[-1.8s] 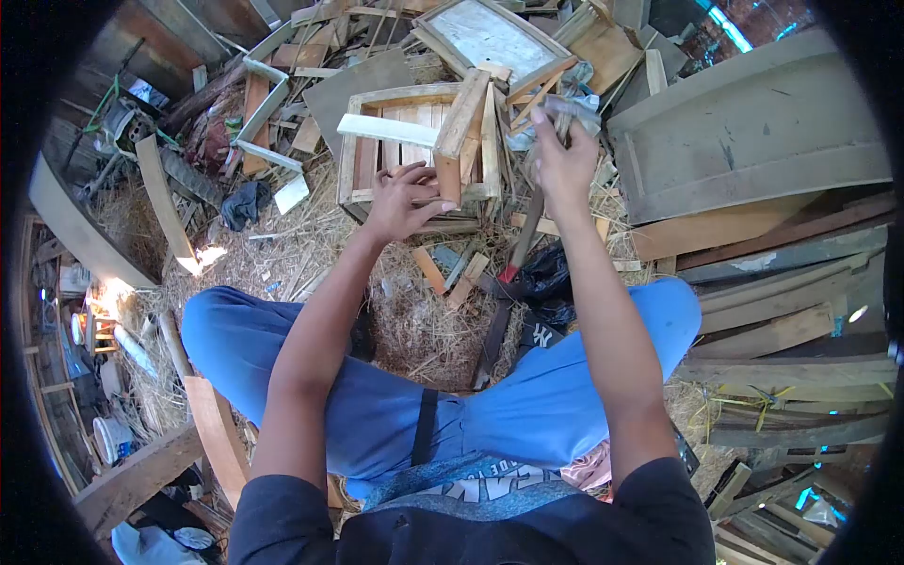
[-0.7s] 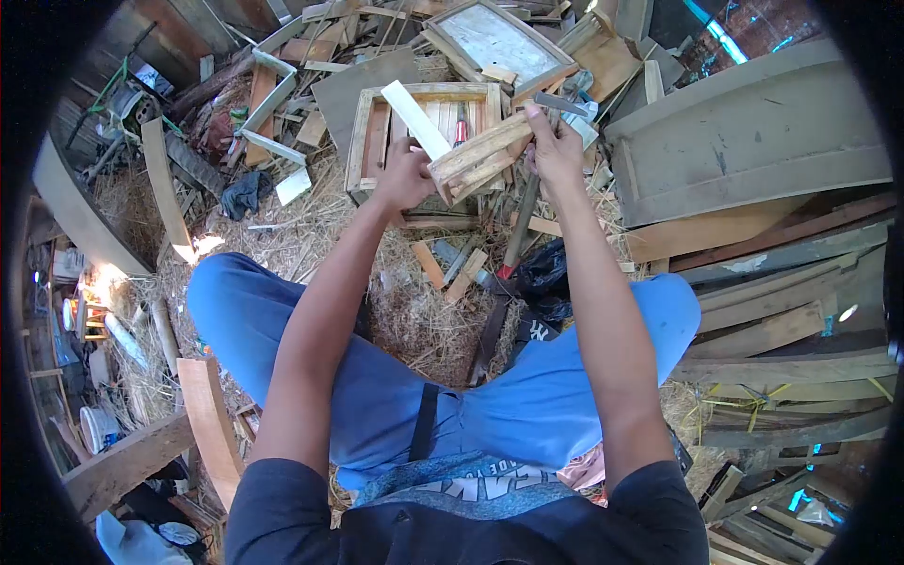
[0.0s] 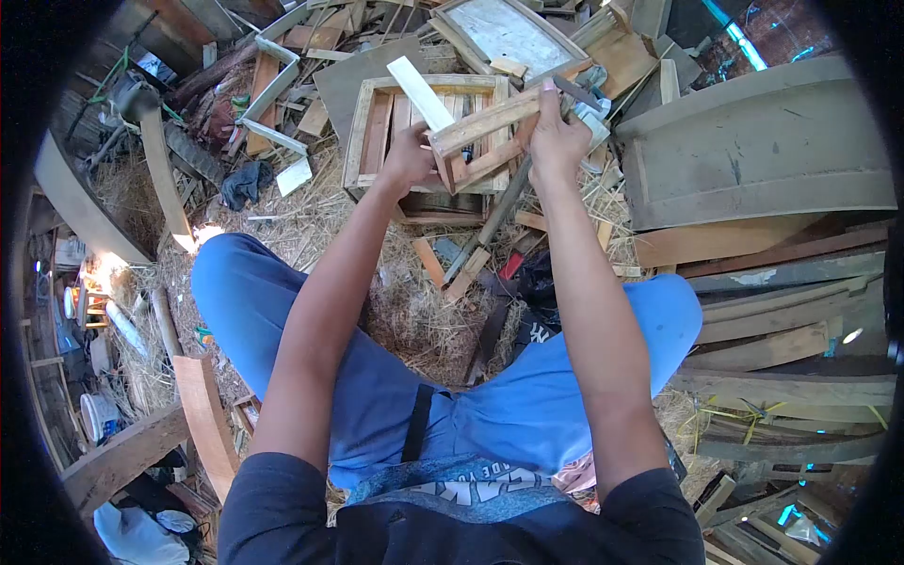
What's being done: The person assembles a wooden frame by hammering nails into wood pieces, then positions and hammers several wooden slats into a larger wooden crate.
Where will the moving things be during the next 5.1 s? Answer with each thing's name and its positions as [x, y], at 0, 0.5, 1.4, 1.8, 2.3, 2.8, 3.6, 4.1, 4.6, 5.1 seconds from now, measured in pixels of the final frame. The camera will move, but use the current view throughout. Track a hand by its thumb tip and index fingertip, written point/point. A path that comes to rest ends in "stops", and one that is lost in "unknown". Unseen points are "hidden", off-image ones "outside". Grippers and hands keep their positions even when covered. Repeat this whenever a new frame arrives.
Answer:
claw hammer: [531, 162] [526, 163] [528, 160] [528, 163] [529, 162] [527, 162] [554, 239] [493, 208] [481, 200] [483, 199]
right hand: [543, 82]/[532, 95] [548, 83]/[535, 111] [550, 81]/[535, 115] [554, 87]/[536, 108] [552, 87]/[541, 108] [550, 87]/[538, 102] [553, 191]/[556, 177] [498, 220]/[481, 169] [491, 226]/[465, 168] [490, 228]/[470, 164]

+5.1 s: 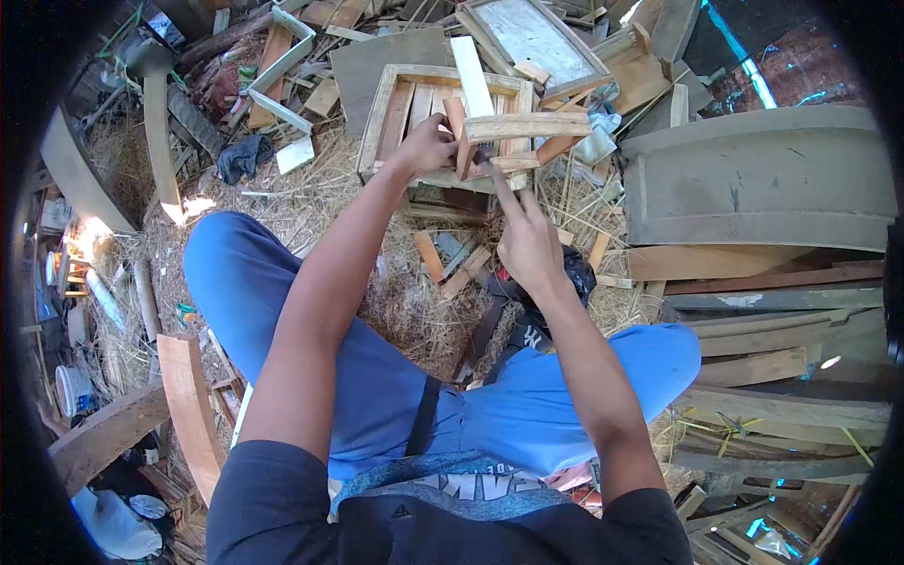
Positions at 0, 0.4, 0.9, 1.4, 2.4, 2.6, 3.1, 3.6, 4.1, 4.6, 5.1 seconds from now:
right hand: [508, 229]/[498, 164] [506, 229]/[497, 163] [514, 223]/[493, 161] [511, 221]/[494, 159] [524, 198]/[499, 154] [515, 200]/[491, 158] [514, 203]/[494, 164] [512, 204]/[495, 164] [519, 215]/[497, 160] stops

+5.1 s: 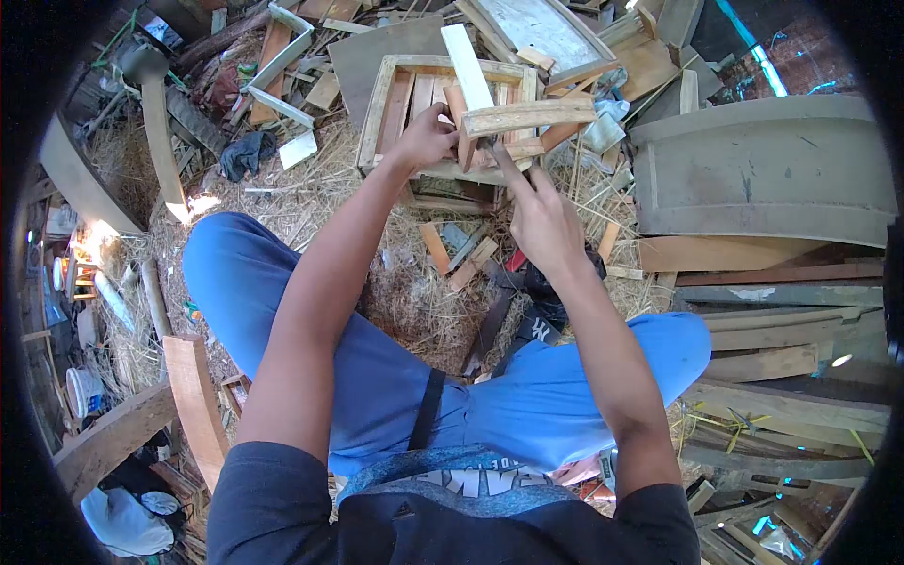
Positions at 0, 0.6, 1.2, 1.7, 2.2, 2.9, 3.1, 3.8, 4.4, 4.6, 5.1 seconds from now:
claw hammer: [516, 185] [511, 193] [509, 193] [509, 192] [516, 189] [510, 196] [510, 195] [591, 116] [589, 145] [587, 155] [582, 156]
left hand: [465, 132]/[457, 112] [466, 127]/[458, 111] [467, 132]/[460, 113] [466, 132]/[461, 114] [467, 130]/[460, 106] [465, 132]/[462, 116] [470, 132]/[462, 112] [478, 132]/[463, 109] [474, 131]/[469, 118] [476, 133]/[474, 123] [474, 137]/[462, 123]
right hand: [521, 207]/[499, 150] [522, 211]/[499, 152] [519, 213]/[496, 158] [521, 207]/[494, 153] [520, 208]/[501, 150] [520, 211]/[498, 157] [525, 213]/[504, 163] [558, 97]/[595, 66] [552, 128]/[566, 106] [551, 137]/[568, 114] [552, 137]/[574, 112]

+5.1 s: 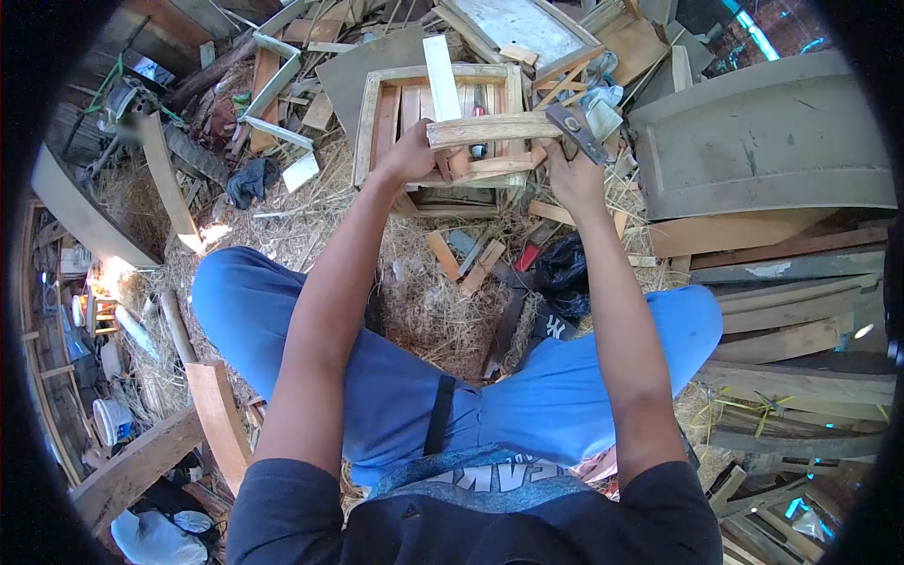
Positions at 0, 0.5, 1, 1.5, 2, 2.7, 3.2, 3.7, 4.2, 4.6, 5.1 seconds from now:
claw hammer: [571, 150] [573, 145] [548, 240] [497, 207] [488, 202] stops
right hand: [537, 134]/[556, 105] [540, 139]/[556, 110] [534, 239]/[547, 218] [510, 243]/[512, 193] [512, 243]/[497, 196] [518, 255]/[495, 197] stops

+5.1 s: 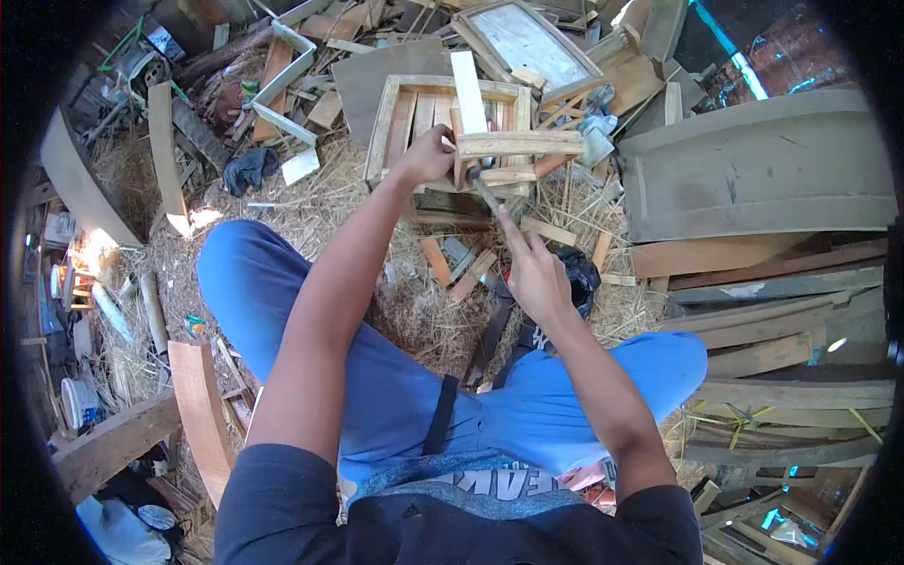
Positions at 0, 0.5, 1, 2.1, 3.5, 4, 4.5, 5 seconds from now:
claw hammer: [497, 209] [501, 205] [502, 204] [502, 211] [518, 203] [518, 206] [507, 209] [504, 206]
left hand: [461, 146]/[455, 135] [457, 147]/[452, 133] [461, 150]/[455, 139] [466, 151]/[458, 137] [467, 147]/[457, 130] [472, 146]/[460, 137] [456, 176]/[460, 139] [463, 161]/[458, 132]
right hand: [519, 257]/[505, 199] [521, 256]/[511, 200] [522, 257]/[511, 202] [522, 256]/[508, 203] [530, 248]/[531, 198] [525, 257]/[532, 199] [514, 255]/[522, 199] [521, 254]/[515, 202]

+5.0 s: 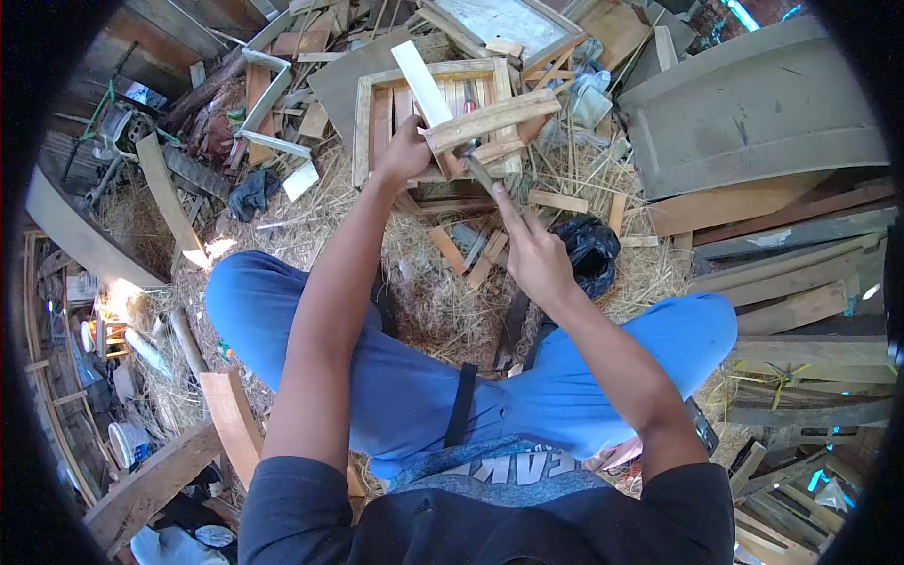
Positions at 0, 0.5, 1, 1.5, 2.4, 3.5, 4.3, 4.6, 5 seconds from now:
small wooden frame with slat legs: [487, 133] [486, 136] [486, 132] [507, 169] [485, 132] [470, 142] [471, 142] [491, 147] [523, 189]
claw hammer: [492, 188] [491, 196] [524, 182] [600, 201] [639, 134] [558, 130] [559, 132] [583, 140] [603, 136]
left hand: [448, 148]/[439, 119] [451, 140]/[438, 122] [447, 131]/[437, 119] [453, 126]/[440, 113] [427, 112]/[402, 86] [425, 166]/[424, 140] [426, 161]/[424, 139] [438, 167]/[441, 144] [457, 193]/[460, 168]
right hand: [520, 234]/[501, 183] [516, 240]/[505, 181] [541, 208]/[541, 192] [618, 224]/[625, 219] [613, 158]/[620, 163] [530, 144]/[530, 129] [531, 144]/[532, 130] [553, 128]/[547, 124] [587, 120]/[581, 120]

